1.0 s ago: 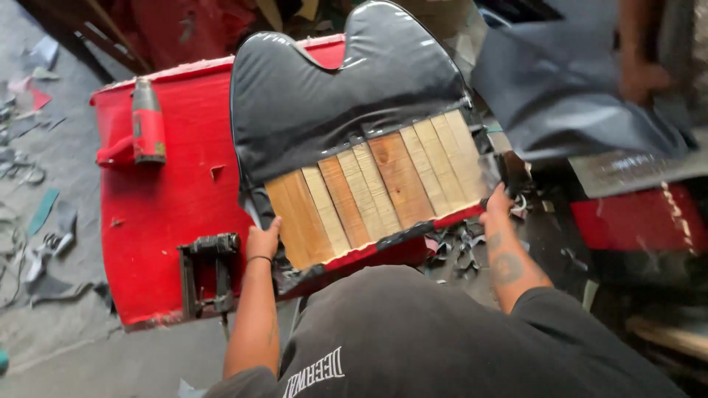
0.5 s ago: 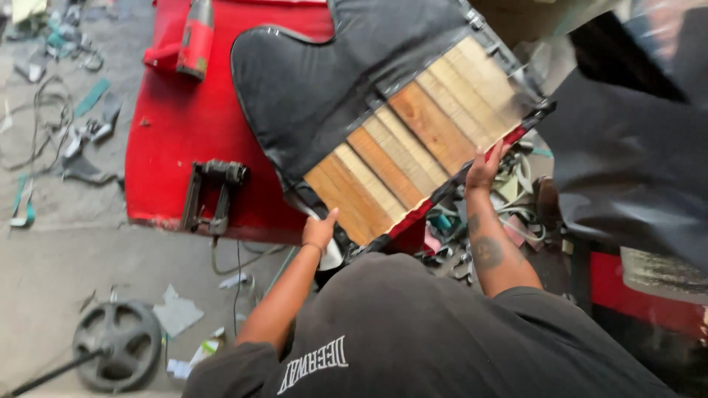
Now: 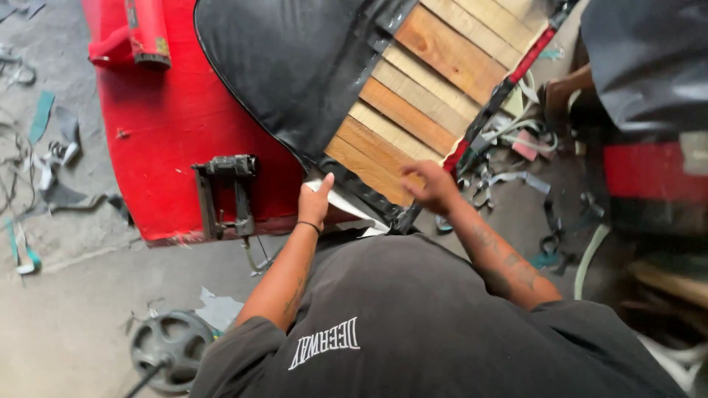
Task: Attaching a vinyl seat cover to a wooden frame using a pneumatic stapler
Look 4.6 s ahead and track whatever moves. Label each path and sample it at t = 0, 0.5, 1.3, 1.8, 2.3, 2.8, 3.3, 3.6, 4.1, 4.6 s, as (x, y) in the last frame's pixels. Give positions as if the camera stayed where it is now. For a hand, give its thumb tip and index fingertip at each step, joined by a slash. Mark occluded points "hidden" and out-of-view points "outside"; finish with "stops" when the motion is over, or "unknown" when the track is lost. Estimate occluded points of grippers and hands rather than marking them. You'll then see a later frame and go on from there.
wooden seat frame with black vinyl cover: (382, 50) (374, 46) (376, 49) (379, 50) (371, 41) (379, 23) (385, 58) (386, 58) (389, 49) (366, 48)
left hand: (337, 174)/(322, 183) (317, 173)/(310, 181) (310, 163)/(327, 160) (315, 156)/(324, 148) (312, 153)/(323, 141) (226, 37)/(207, 38) (290, 145)/(215, 90) (288, 58)/(222, 2) (284, 65)/(218, 12) (237, 122)/(209, 104)
right hand: (405, 179)/(403, 162) (478, 226)/(475, 204) (369, 243)/(372, 242) (353, 207)/(355, 209) (333, 203)/(335, 204) (386, 191)/(405, 175) (439, 217)/(448, 196) (444, 212)/(450, 193) (428, 210)/(437, 193) (392, 212)/(411, 192)

